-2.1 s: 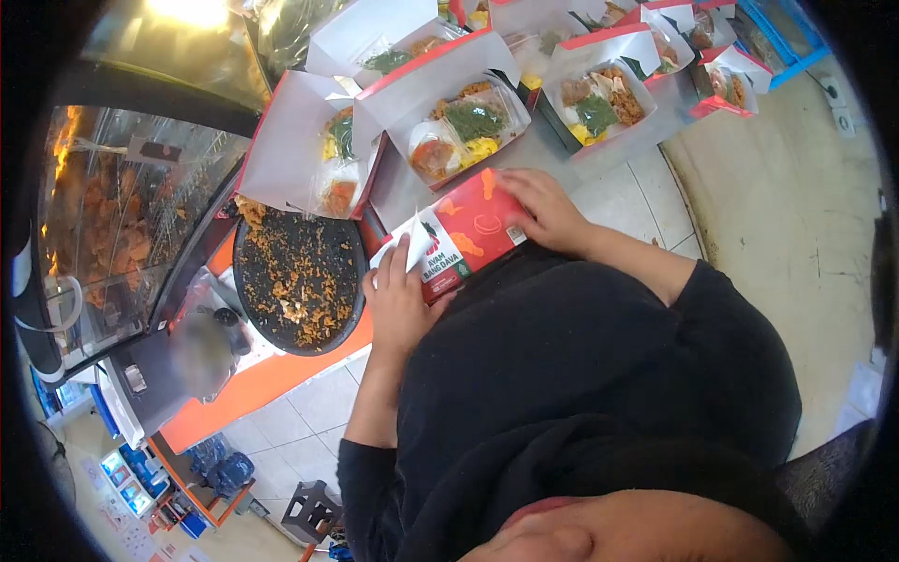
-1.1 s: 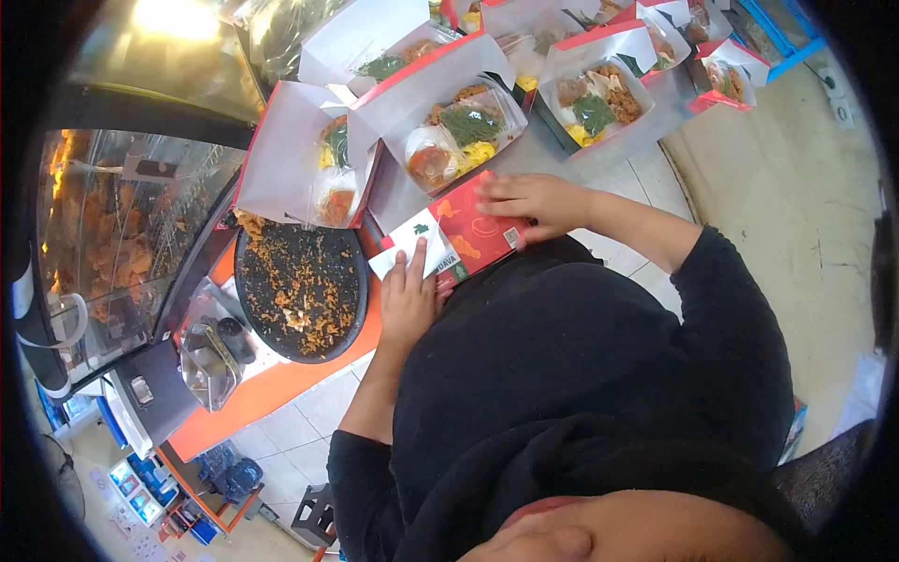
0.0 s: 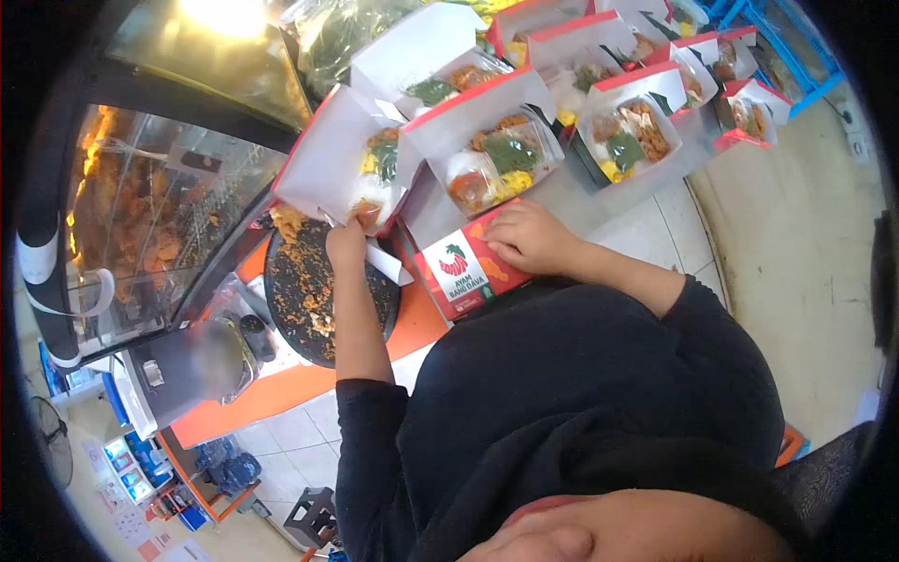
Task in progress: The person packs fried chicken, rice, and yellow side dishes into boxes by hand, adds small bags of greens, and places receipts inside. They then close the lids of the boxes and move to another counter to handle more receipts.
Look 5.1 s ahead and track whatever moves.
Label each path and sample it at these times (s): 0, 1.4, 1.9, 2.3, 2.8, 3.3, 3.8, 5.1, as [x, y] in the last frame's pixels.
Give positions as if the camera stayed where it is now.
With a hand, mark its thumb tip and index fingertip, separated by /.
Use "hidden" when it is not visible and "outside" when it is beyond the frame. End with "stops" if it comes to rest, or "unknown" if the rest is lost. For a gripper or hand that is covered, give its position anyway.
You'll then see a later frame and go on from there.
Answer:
red and white meal box: [358, 166] [482, 231] [468, 246] [468, 246] [459, 258] [473, 261] [474, 257] [477, 254]
red and white meal box: [487, 148] [487, 148] [487, 148] [487, 148] [487, 148] [487, 148] [487, 148] [452, 146]
white paper receipt: [377, 257] [334, 222] [406, 315] [395, 317] [391, 329] [375, 301] [396, 343] [348, 140]
left hand: [352, 215]/[350, 223] [365, 253]/[356, 245] [396, 268]/[393, 263] [390, 260]/[388, 262] [384, 288]/[372, 283] [396, 321]/[394, 306] [388, 277]/[399, 302] [380, 158]/[370, 154]
right hand: [498, 244]/[489, 234] [565, 158]/[551, 139] [530, 205]/[524, 177] [537, 213]/[536, 189] [520, 296]/[515, 292] [522, 261]/[501, 248] [523, 189]/[521, 181] [519, 139]/[534, 112]

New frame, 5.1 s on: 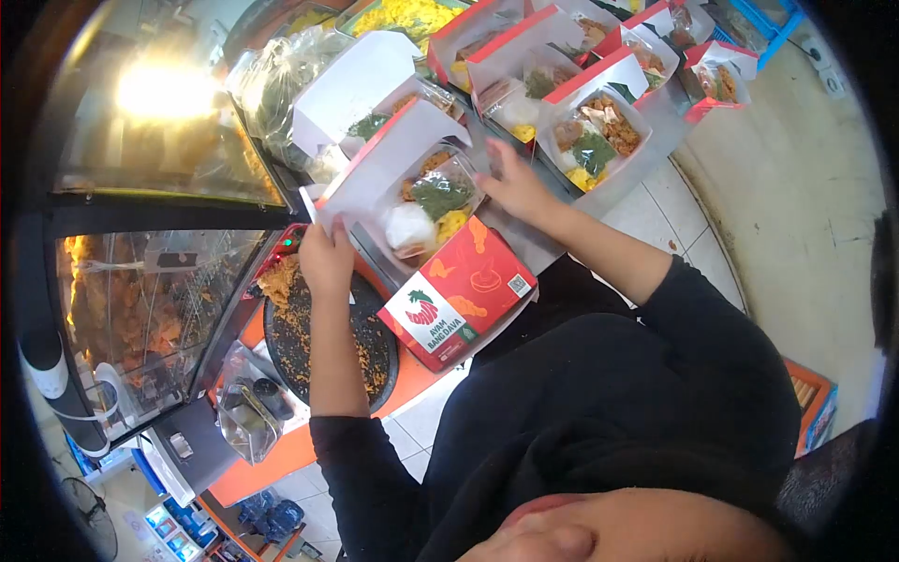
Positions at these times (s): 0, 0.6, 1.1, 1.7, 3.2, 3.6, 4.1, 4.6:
red and white meal box: [414, 190] [420, 210] [422, 220] [415, 215] [428, 185] [428, 199] [431, 208] [405, 210]
white paper receipt: [310, 208] [348, 273] [360, 287] [321, 232] [372, 175] [449, 130] [446, 135] [365, 198]
left hand: [344, 220]/[335, 216] [344, 219]/[365, 235] [350, 227]/[365, 239] [376, 246]/[337, 241] [417, 221]/[417, 177] [440, 138]/[439, 146] [451, 150]/[447, 149] [378, 228]/[363, 198]
right hand: [480, 169]/[490, 136] [463, 146]/[469, 162] [452, 158]/[469, 172] [462, 191]/[470, 181] [481, 187]/[462, 139] [470, 163]/[455, 153] [471, 185]/[465, 184] [449, 189]/[447, 185]

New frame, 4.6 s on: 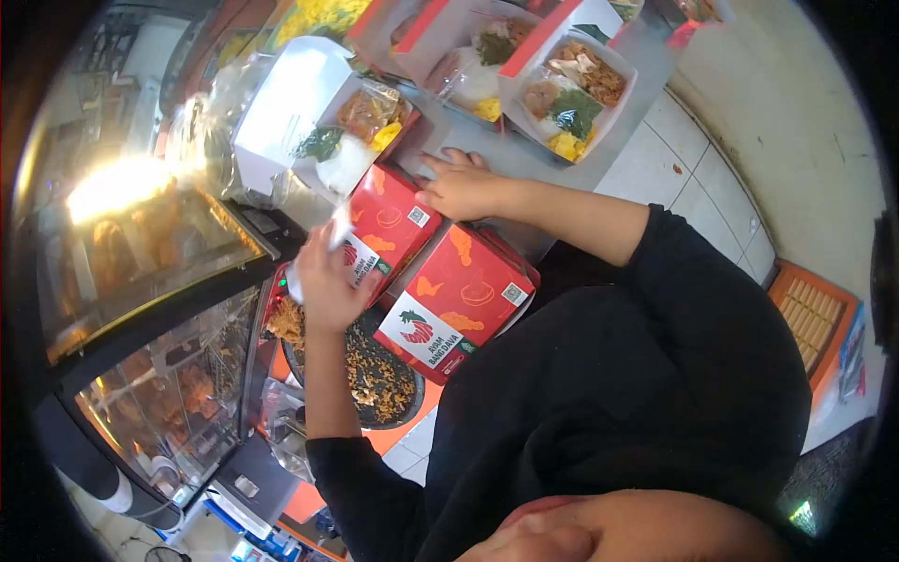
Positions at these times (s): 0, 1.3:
red and white meal box: [379, 232] [343, 344]
white paper receipt: [334, 232] [266, 386]
left hand: [358, 258]/[332, 233] [297, 402]/[303, 374]
right hand: [419, 196]/[419, 187] [382, 275]/[412, 250]

